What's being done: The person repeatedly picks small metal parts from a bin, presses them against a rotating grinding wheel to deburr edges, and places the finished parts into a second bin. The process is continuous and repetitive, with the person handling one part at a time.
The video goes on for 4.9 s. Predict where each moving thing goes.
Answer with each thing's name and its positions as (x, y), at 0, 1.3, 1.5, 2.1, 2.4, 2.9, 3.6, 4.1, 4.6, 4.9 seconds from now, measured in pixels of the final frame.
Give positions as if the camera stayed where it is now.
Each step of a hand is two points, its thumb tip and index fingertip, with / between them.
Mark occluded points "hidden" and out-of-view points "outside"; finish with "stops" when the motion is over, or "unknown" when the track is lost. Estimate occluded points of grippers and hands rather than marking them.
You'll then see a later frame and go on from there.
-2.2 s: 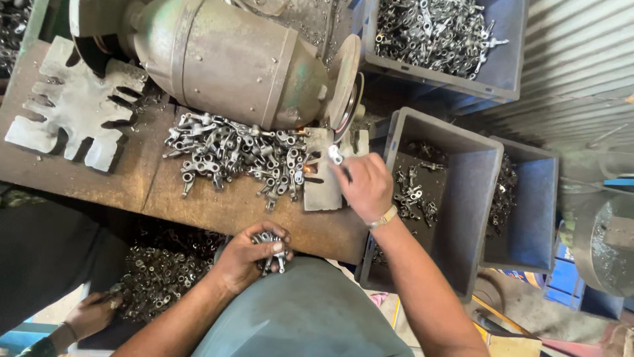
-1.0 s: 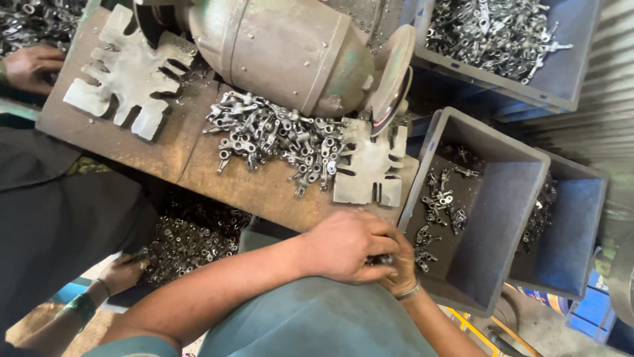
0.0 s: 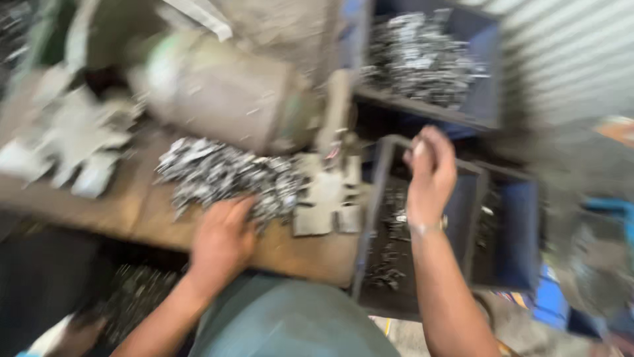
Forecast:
small metal rocker arm: hidden (302, 250) (323, 209) (326, 172) (327, 185) (260, 234) hidden hidden hidden hidden
small metal rocker arm: hidden hidden hidden hidden hidden hidden hidden (319, 217) (325, 181) (326, 174)
left hand: (251, 224)/(255, 200) (295, 257)/(299, 241) (285, 237)/(286, 229) (290, 261)/(288, 251) (284, 255)/(281, 245) (252, 219)/(261, 219) (251, 186)/(252, 177) (301, 211)/(303, 202) (293, 245)/(291, 240) (303, 261)/(299, 256)
right hand: (424, 144)/(433, 130) (307, 255)/(316, 239) (317, 218)/(329, 208) (318, 174)/(335, 173) (316, 195)/(331, 195) (286, 252)/(294, 244) (307, 244)/(313, 236) (311, 221)/(323, 210) (314, 187)/(332, 186) (317, 176)/(338, 175)

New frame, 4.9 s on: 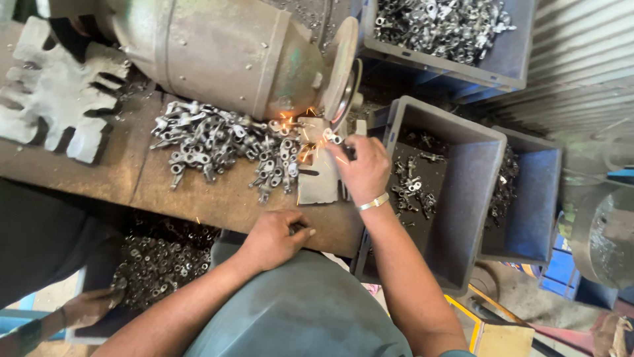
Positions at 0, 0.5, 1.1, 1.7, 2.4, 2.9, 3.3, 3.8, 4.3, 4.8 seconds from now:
small metal rocker arm: (335, 140) (328, 168) (297, 214) (333, 147) (323, 180) hidden hidden hidden hidden hidden
small metal rocker arm: hidden hidden hidden hidden hidden hidden hidden (323, 179) (332, 141) (336, 150)
bunch of small metal rocker arms: hidden hidden hidden (298, 207) (290, 201) (266, 181) (277, 179) (290, 177) (289, 206) (288, 210)
left hand: (310, 230)/(306, 225) (306, 222)/(304, 213) (293, 201)/(293, 198) (317, 207)/(316, 200) (312, 203)/(310, 184) (293, 182)/(285, 173) (299, 174)/(287, 168) (306, 185)/(304, 176) (306, 209)/(301, 202) (309, 210)/(307, 207)
right hand: (324, 142)/(347, 141) (325, 171)/(338, 174) (304, 228)/(304, 217) (328, 157)/(341, 156) (330, 184)/(337, 182) (332, 205)/(345, 196) (323, 209)/(331, 202) (322, 186)/(334, 175) (323, 143)/(342, 145) (323, 156)/(343, 158)

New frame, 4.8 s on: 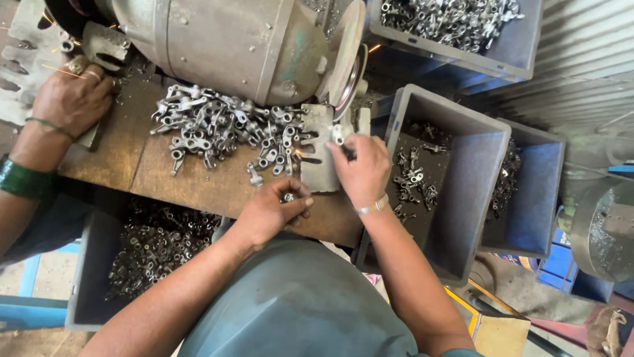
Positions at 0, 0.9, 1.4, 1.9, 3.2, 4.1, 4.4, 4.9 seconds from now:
small metal rocker arm: hidden hidden hidden (330, 164) (318, 184) hidden hidden hidden
small metal rocker arm: hidden hidden hidden hidden hidden hidden (218, 160) (330, 153)
bunch of small metal rocker arms: (289, 198) (251, 166) (272, 162) (293, 158) (296, 178) (228, 165) (203, 160) (290, 163)
left hand: (311, 199)/(308, 196) (259, 161)/(260, 147) (276, 157)/(286, 138) (316, 165)/(318, 152) (316, 175)/(311, 164) (194, 148)/(200, 141) (236, 164)/(229, 156) (312, 165)/(309, 161)
right hand: (325, 144)/(346, 146) (312, 208)/(320, 205) (323, 202)/(333, 194) (323, 170)/(337, 157) (325, 199)/(326, 194) (304, 206)/(309, 201) (312, 200)/(321, 191) (326, 161)/(337, 148)

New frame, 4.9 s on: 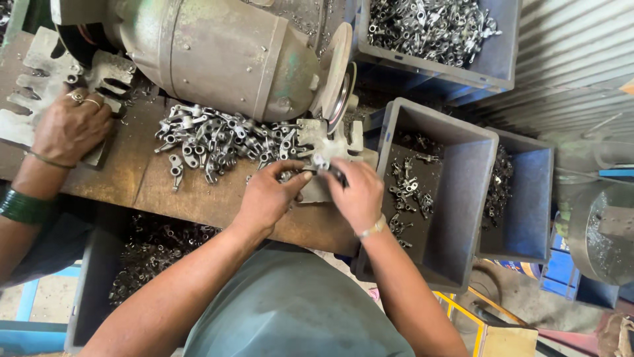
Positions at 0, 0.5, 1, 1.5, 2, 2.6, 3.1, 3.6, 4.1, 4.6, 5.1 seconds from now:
small metal rocker arm: (325, 166) (332, 141) (331, 159) (308, 206) hidden hidden hidden hidden hidden hidden hidden
small metal rocker arm: (254, 190) (254, 190) (254, 190) (257, 182) (260, 175) (281, 208) (327, 144) (330, 147) (306, 198) hidden hidden
bunch of small metal rocker arms: (287, 177) (273, 208) (279, 214) (277, 196) (208, 225) (250, 203) (281, 207) (270, 225) (280, 199) (249, 220) (267, 189)
left hand: (308, 178)/(305, 174) (295, 208)/(295, 208) (301, 213)/(301, 209) (291, 193)/(291, 189) (202, 213)/(205, 208) (276, 204)/(274, 205) (302, 205)/(298, 209) (292, 217)/(287, 226) (303, 202)/(299, 189) (241, 194)/(251, 195) (291, 194)/(288, 179)
right hand: (321, 174)/(332, 161) (324, 145)/(342, 145) (325, 165)/(342, 164) (310, 217)/(322, 209) (266, 204)/(250, 194) (286, 221)/(284, 196) (320, 150)/(339, 147) (323, 152)/(343, 152) (316, 209)/(316, 203) (294, 157)/(280, 147) (310, 180)/(304, 172)

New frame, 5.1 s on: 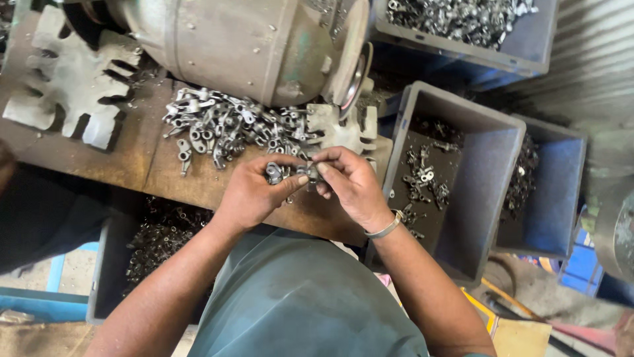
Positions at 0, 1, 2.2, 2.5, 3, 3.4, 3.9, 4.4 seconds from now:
small metal rocker arm: (311, 172) (338, 138) (340, 175) (350, 184) hidden hidden hidden hidden
bunch of small metal rocker arms: (277, 175) (290, 194) (301, 190) (318, 186) (381, 161) hidden hidden hidden
left hand: (301, 181)/(299, 165) (312, 195)/(311, 191) (323, 196)/(324, 177) (339, 188)/(336, 180) (395, 115)/(398, 134) outside (297, 170)/(293, 155) (250, 129)/(206, 94)
right hand: (321, 166)/(315, 158) (330, 145)/(347, 142) (346, 187)/(353, 184) (357, 201)/(358, 195) (393, 228)/(407, 225) (395, 244)/(403, 242) (390, 234)/(397, 230) (400, 220)/(411, 210)

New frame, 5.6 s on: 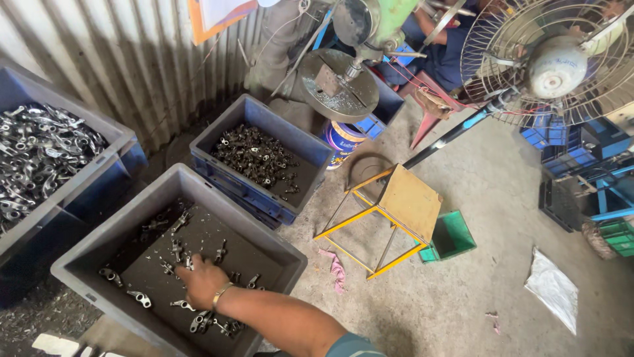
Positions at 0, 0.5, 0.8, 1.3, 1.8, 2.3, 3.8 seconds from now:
handful of loose metal parts: (183, 260) (199, 261) (204, 266) (168, 325) hidden hidden hidden
heap of dark metal parts: hidden hidden hidden (235, 296) (235, 296) (235, 296) (223, 279)
right hand: (176, 293)/(163, 263) (189, 296)/(180, 259) (182, 284)/(188, 243) (158, 342)/(138, 323) (119, 272)/(119, 259) (114, 273)/(105, 253) (238, 287)/(190, 256)

